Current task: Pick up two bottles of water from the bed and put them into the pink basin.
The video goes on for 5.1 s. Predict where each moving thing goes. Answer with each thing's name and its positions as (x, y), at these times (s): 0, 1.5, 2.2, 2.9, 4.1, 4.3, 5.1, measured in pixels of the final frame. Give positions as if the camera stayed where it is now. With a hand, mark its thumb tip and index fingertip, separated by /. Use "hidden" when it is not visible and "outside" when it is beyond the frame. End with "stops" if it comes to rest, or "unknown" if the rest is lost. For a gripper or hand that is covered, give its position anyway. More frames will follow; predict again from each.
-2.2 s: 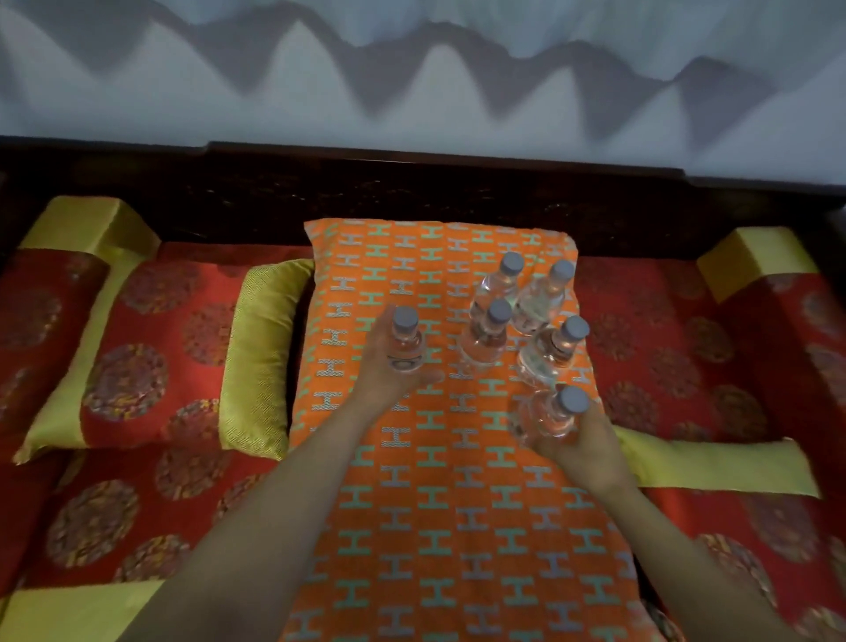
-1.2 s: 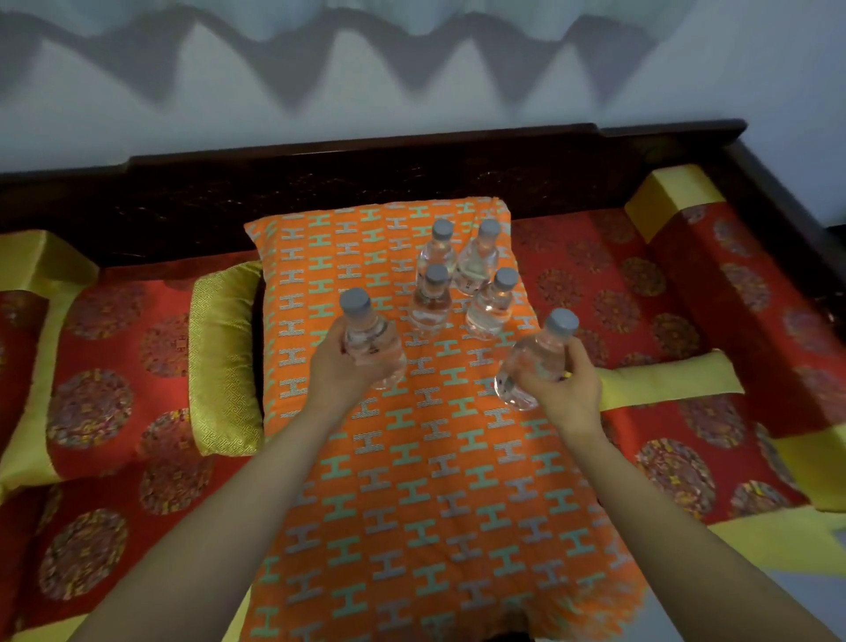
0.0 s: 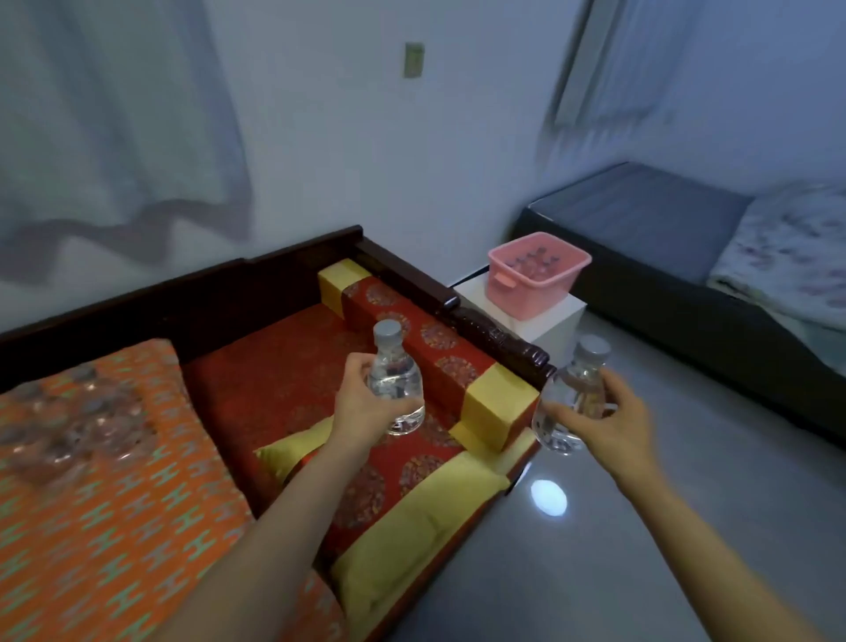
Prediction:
clear water bottle with grey cap: (394, 381) (596, 237) (561, 226) (531, 259) (525, 273) stops
clear water bottle with grey cap: (571, 400) (698, 232) (611, 211) (547, 254) (537, 272) stops
left hand: (422, 403)/(386, 367) (607, 250)/(587, 230) (572, 235)/(553, 222) (541, 265)/(527, 256) (530, 275)/(519, 270) (528, 273)/(522, 273) (527, 249)/(518, 252)
right hand: (543, 409)/(568, 372) (686, 233)/(692, 219) (605, 213)/(602, 207) (547, 261)/(543, 251) (544, 275)/(533, 273) (543, 272)/(534, 270) (542, 244)/(534, 242)

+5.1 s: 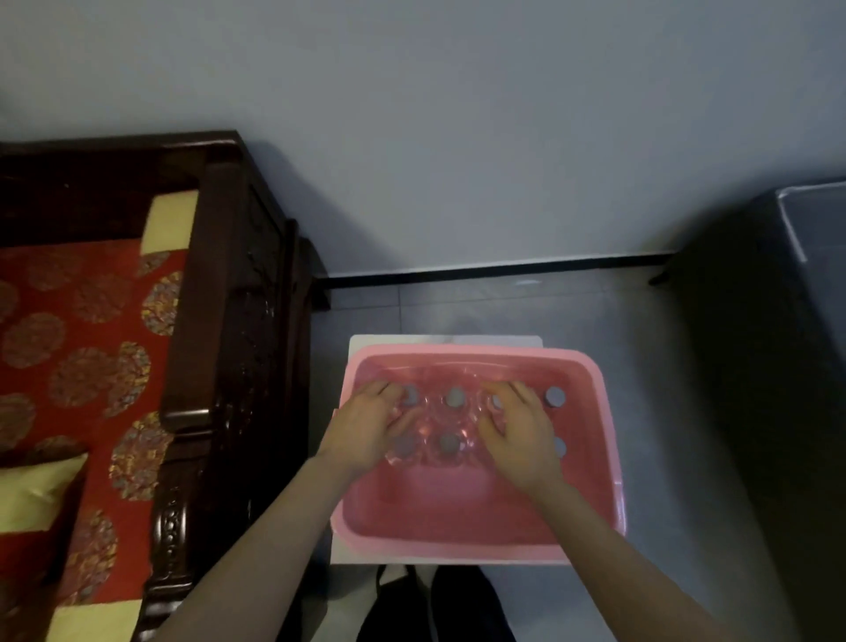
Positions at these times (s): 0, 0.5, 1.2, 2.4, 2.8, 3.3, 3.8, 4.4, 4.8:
left hand: (418, 409)/(407, 395) (62, 352)/(74, 321) unknown
right hand: (486, 416)/(482, 391) (327, 296)/(323, 267) unknown

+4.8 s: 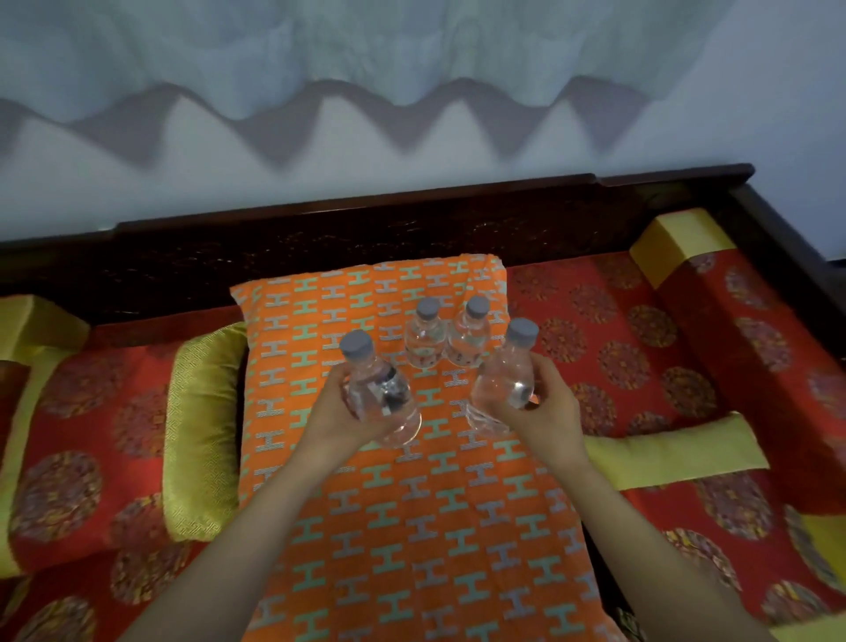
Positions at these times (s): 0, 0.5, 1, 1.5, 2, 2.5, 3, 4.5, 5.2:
clear water bottle with grey cap: (378, 390) (527, 389) outside outside outside outside outside outside outside
clear water bottle with grey cap: (502, 379) (715, 438) outside outside outside outside outside outside outside
left hand: (411, 417)/(375, 367) (565, 434)/(560, 377) outside outside outside outside outside outside outside
right hand: (483, 397)/(505, 359) (704, 467)/(747, 419) outside unknown

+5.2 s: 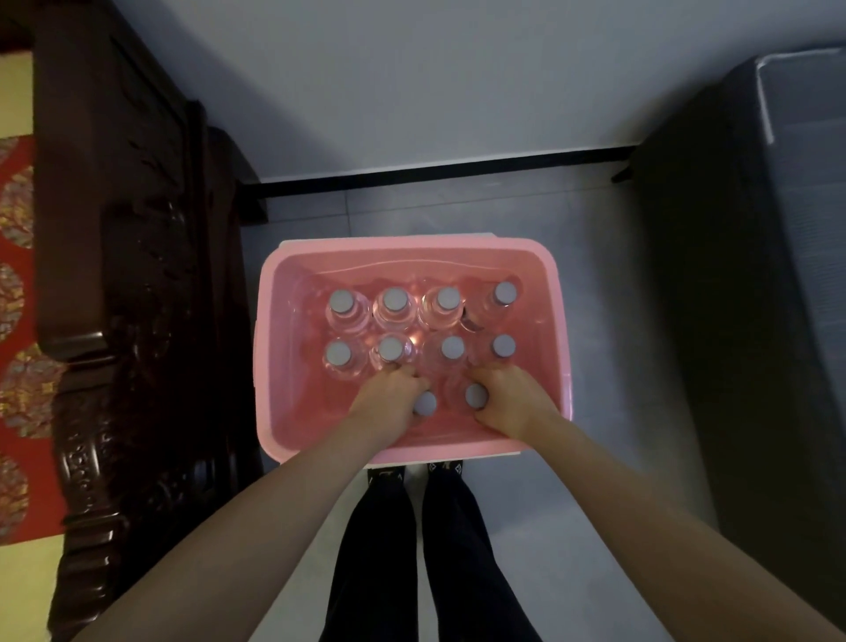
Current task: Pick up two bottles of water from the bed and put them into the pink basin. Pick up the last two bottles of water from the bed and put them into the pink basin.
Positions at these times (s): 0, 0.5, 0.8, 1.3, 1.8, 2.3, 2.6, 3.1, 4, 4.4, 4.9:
left hand: (418, 413)/(427, 387) (431, 399)/(437, 385) (437, 410)/(444, 378) (319, 227)/(312, 197) unknown
right hand: (480, 405)/(471, 391) (483, 397)/(477, 383) (502, 387)/(489, 370) (488, 240)/(490, 201) unknown

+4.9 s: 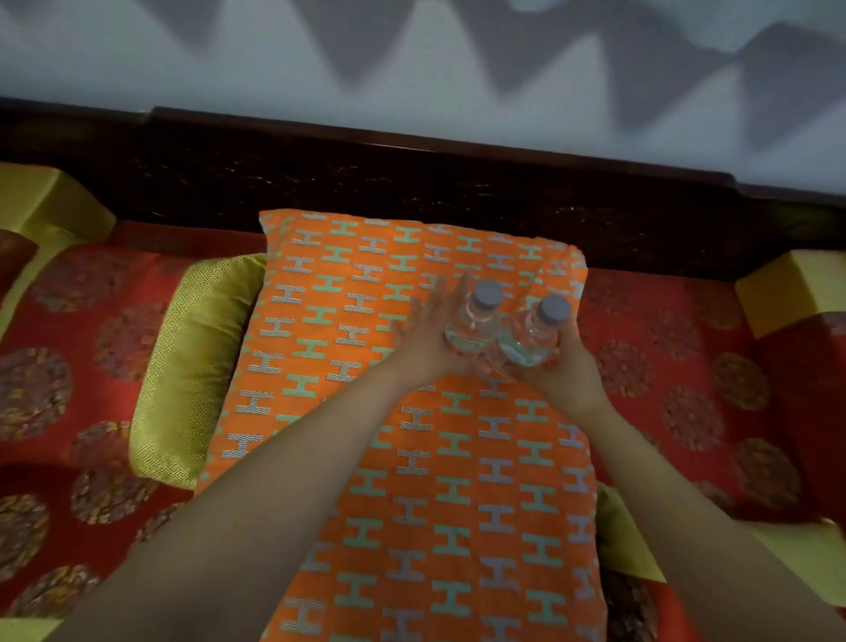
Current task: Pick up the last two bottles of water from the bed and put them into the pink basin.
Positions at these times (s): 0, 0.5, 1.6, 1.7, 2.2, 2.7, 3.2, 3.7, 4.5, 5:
clear water bottle with grey cap: (473, 322) (438, 350) hidden hidden hidden hidden outside outside outside outside
clear water bottle with grey cap: (533, 334) (556, 357) hidden hidden hidden hidden hidden hidden outside outside
left hand: (492, 369)/(467, 272) (461, 381)/(441, 317) unknown
right hand: (506, 364)/(536, 305) (522, 385)/(555, 338) unknown

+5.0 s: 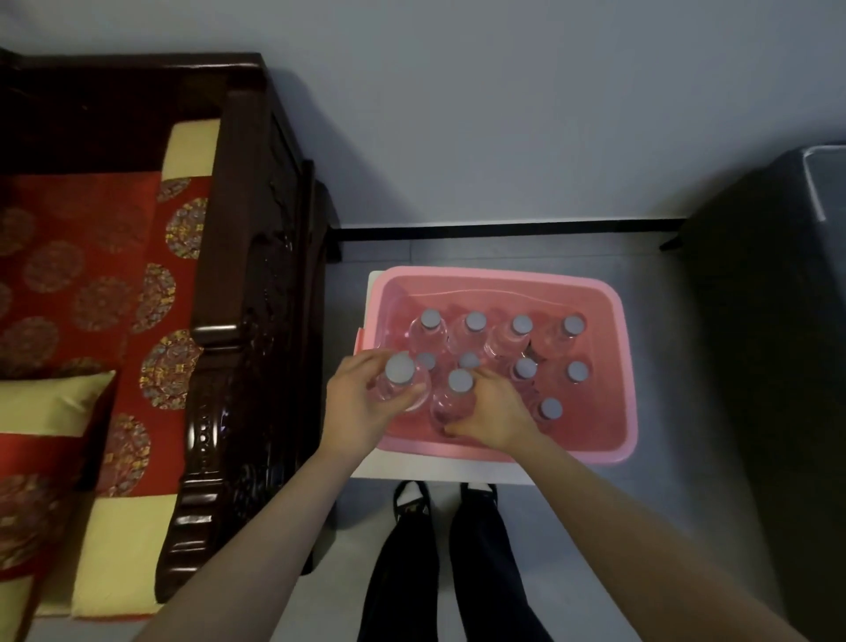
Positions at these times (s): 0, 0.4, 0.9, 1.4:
left hand: (425, 387)/(409, 354) (420, 386)/(407, 362) (413, 392)/(404, 384) (400, 402)/(423, 376)
right hand: (443, 430)/(450, 388) (467, 425)/(454, 409) (483, 412)/(470, 399) (532, 431)/(515, 399)

